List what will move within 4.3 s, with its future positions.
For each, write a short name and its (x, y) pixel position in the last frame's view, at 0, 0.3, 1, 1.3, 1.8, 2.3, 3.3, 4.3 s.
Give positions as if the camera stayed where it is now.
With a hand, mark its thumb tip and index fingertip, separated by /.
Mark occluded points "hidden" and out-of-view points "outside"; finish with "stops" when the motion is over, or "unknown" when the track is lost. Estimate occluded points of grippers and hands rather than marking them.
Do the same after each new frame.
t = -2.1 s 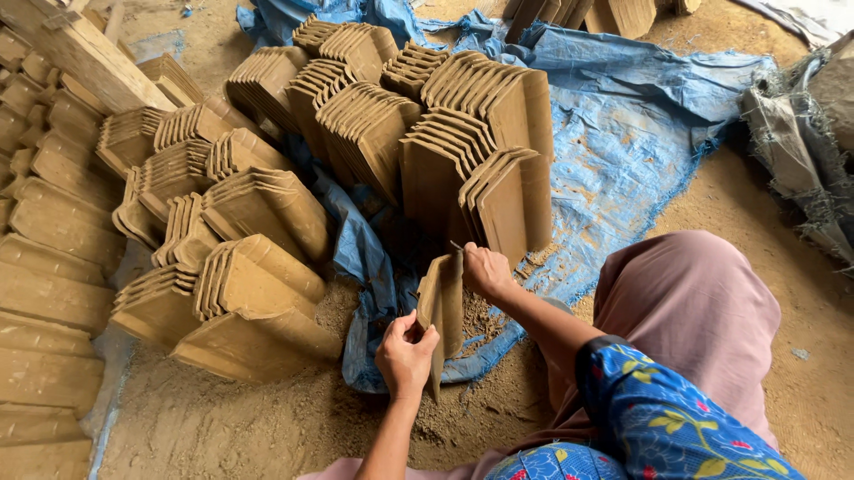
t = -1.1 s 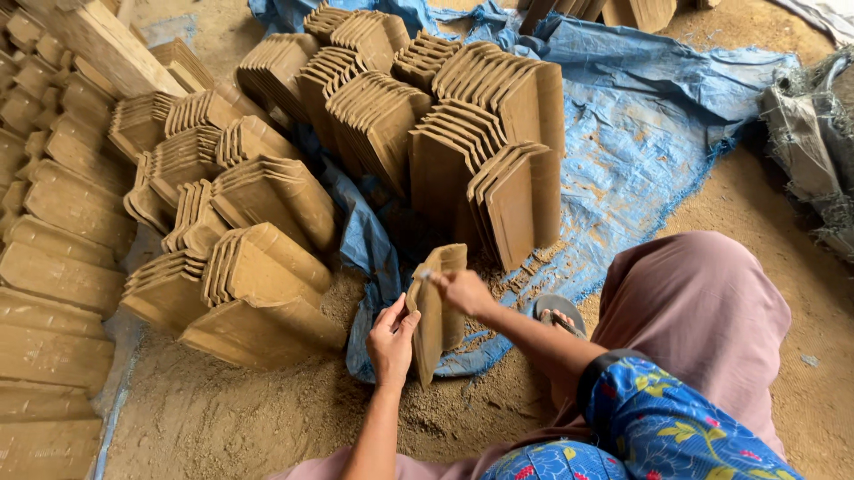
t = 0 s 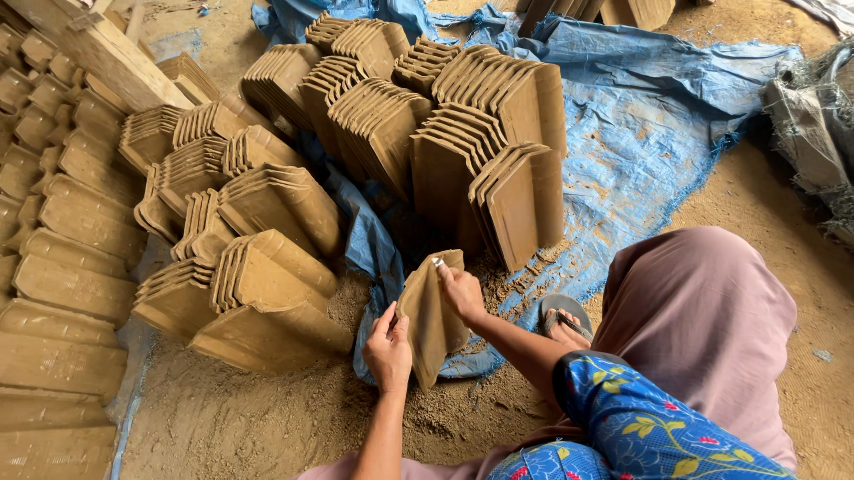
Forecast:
clay roof tile: (432, 315) (430, 314) (428, 315) (422, 325) (423, 334) (431, 325) stops
small trimming knife: (440, 265) (434, 272) (397, 316) (415, 303) (477, 300) (464, 302) (476, 302) (463, 311)
left hand: (404, 318)/(393, 303) (408, 318)/(397, 302) (391, 319)/(386, 306) (393, 321)/(385, 304) (400, 333)/(391, 308) (441, 311)/(422, 295) (453, 311)/(429, 299) (453, 313)/(429, 304)
right hand: (441, 265)/(440, 291) (435, 273)/(431, 297) (395, 315)/(423, 332) (404, 311)/(423, 321) (471, 303)/(485, 299) (466, 314)/(471, 314) (478, 309)/(485, 317) (485, 319)/(477, 326)

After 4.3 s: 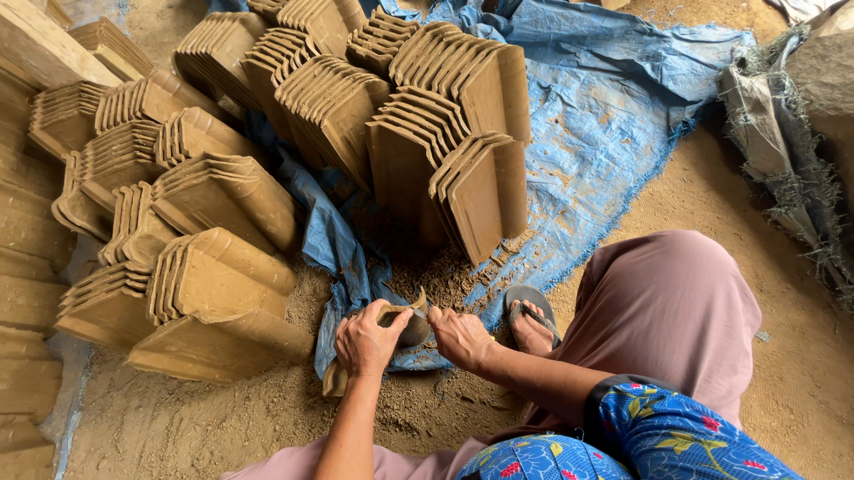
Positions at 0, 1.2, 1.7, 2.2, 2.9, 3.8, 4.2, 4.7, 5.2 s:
clay roof tile: (395, 331) (395, 331) (394, 330) (395, 329) (391, 332) (365, 328) (360, 333) (356, 334) (362, 331)
small trimming knife: (423, 313) (429, 299) (455, 297) (422, 293) (422, 293) (423, 287) (401, 305) (398, 308) (423, 303)
left hand: (412, 316)/(387, 307) (411, 318)/(387, 310) (413, 323)/(390, 314) (411, 316)/(388, 312) (387, 326)/(381, 317) (364, 329)/(322, 315) (364, 334)/(322, 322) (355, 336)/(314, 325) (349, 339)/(311, 327)
right hand: (446, 321)/(437, 329) (447, 303)/(442, 312) (455, 306)/(462, 311) (421, 293)/(419, 286) (418, 286)/(420, 292) (418, 295)/(427, 302) (398, 307)/(406, 317) (409, 313)/(409, 321) (433, 307)/(433, 316)

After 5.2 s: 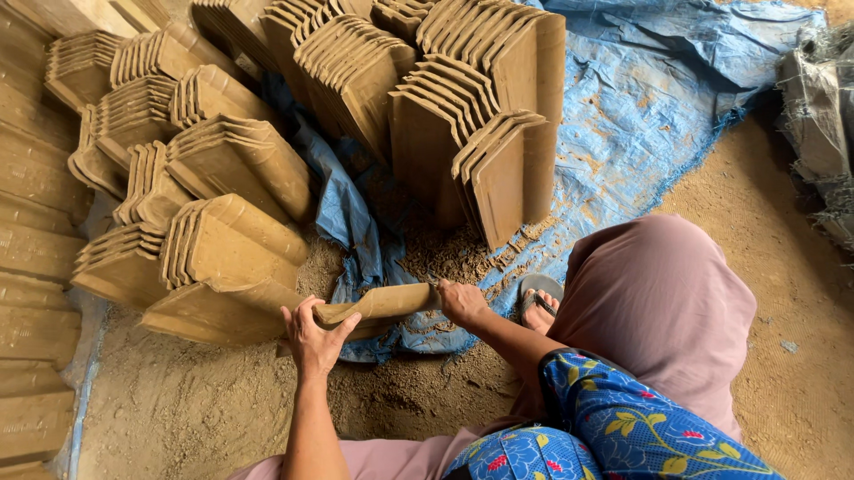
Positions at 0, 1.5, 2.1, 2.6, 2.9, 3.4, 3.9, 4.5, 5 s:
clay roof tile: (374, 309) (374, 306) (374, 304) (369, 309) (371, 325) (391, 345) (405, 305) (393, 310) (395, 308)
small trimming knife: (436, 284) (472, 280) (429, 282) (412, 277) (433, 303) (443, 286) (393, 296) (425, 265) (455, 256)
left hand: (360, 317)/(322, 301) (346, 318)/(312, 307) (364, 311)/(322, 302) (380, 311)/(339, 297) (311, 297)/(281, 319) (358, 326)/(353, 320) (378, 332)/(385, 313) (357, 339)/(364, 323) (355, 340)/(364, 326)
right hand: (446, 289)/(446, 298) (476, 280)/(472, 297) (433, 286)/(428, 306) (411, 284)/(417, 288) (433, 305)/(435, 323) (441, 287)/(442, 305) (403, 300)/(397, 298) (436, 269)/(441, 279) (474, 266)/(472, 270)

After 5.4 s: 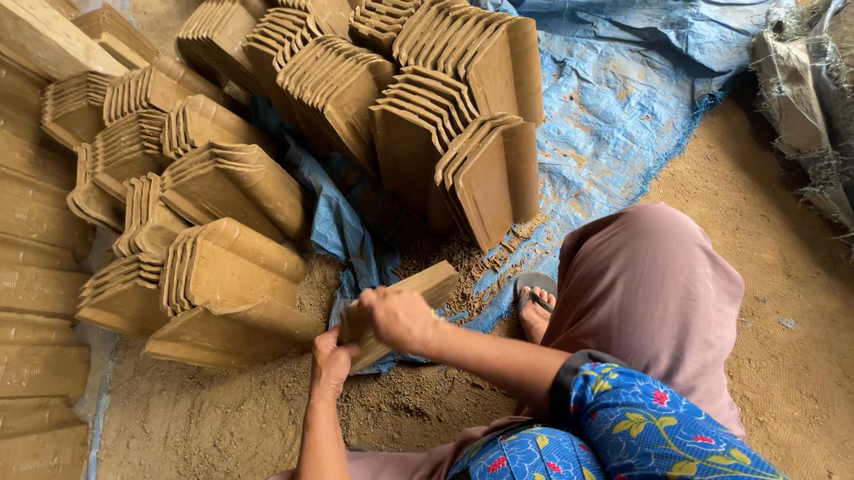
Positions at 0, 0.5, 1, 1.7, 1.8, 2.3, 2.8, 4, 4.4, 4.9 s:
clay roof tile: (395, 317) (374, 330) (363, 343) (363, 345) (362, 344) (368, 326) (384, 331) (398, 314) stops
small trimming knife: (359, 303) (428, 275) (423, 284) (429, 284) (426, 283) (358, 301) (368, 311) (392, 303) (412, 269) (409, 268)
left hand: (359, 350)/(366, 332) (325, 332)/(325, 337) (309, 350)/(306, 355) (292, 356)/(297, 364) (288, 359)/(298, 368) (319, 371)/(319, 370) (358, 326)/(360, 310) (382, 315)/(376, 299) (385, 317)/(379, 299) (392, 321)/(386, 301)
right hand: (369, 311)/(374, 308) (441, 282)/(446, 283) (427, 281)/(429, 301) (423, 302)/(423, 297) (422, 302)/(428, 294) (371, 296)/(374, 301) (372, 310)/(377, 308) (408, 307)/(408, 311) (434, 274)/(432, 278) (428, 272)/(426, 274)

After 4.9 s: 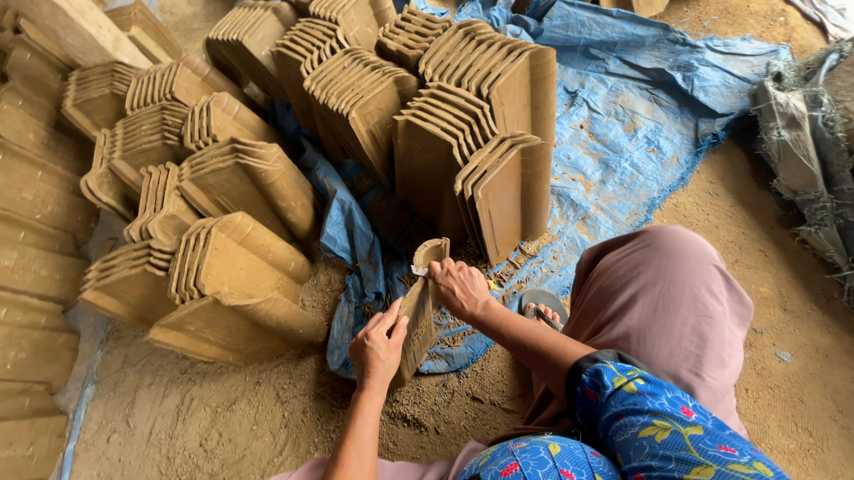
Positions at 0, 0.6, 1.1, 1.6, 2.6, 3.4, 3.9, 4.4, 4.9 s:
clay roof tile: (418, 313) (428, 308) (437, 302) (422, 314) (421, 309) (410, 319) (414, 314) (366, 295) (406, 304)
small trimming knife: (424, 272) (433, 254) (452, 238) (422, 281) (437, 242) (396, 316) (458, 274) (457, 244) (444, 250)
left hand: (405, 322)/(401, 302) (421, 322)/(416, 299) (433, 325)/(429, 301) (412, 322)/(405, 301) (409, 319)/(402, 301) (394, 314)/(390, 306) (402, 324)/(397, 322) (287, 311)/(280, 317) (369, 342)/(369, 343)
right hand: (443, 278)/(441, 280) (446, 257)/(449, 264) (467, 244)/(464, 255) (439, 276)/(432, 278) (442, 249)/(442, 253) (393, 315)/(409, 336) (454, 276)/(448, 282) (441, 255)/(439, 239) (461, 251)/(449, 245)

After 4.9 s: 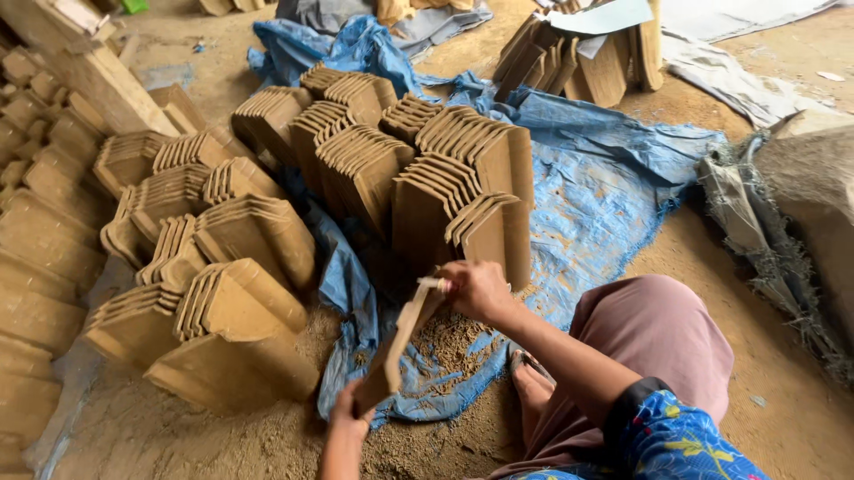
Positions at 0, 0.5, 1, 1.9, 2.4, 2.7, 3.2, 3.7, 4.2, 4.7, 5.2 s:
clay roof tile: (400, 340) (479, 319) (509, 248) (502, 256) (514, 253) stops
small trimming knife: (438, 284) (484, 273) (515, 211) (520, 202) (368, 309) (237, 344) (255, 343) (308, 278) (373, 299) (369, 361) (372, 347)
clay roof tile: (229, 373) (229, 373) (229, 373) (229, 373) (232, 375) (243, 371) (251, 383) (296, 340) (371, 362) (382, 362) (380, 363)
left hand: (363, 379)/(363, 381) (449, 333)/(456, 326) (479, 257)/(465, 247) (473, 270)/(466, 258) (252, 337)/(251, 327) (182, 369)/(148, 366) (194, 382)/(189, 377) (245, 346)/(228, 344) (345, 366)/(329, 360) (363, 371)/(347, 351) (363, 370)/(346, 351)
right hand: (453, 285)/(442, 279) (507, 275)/(508, 277) (523, 214)/(530, 221) (521, 206)/(526, 212) (361, 313)/(357, 309) (241, 347)/(246, 339) (261, 345)/(272, 341) (319, 282)/(325, 282) (380, 306)/(382, 291) (380, 371)/(386, 365) (391, 353)/(390, 351)

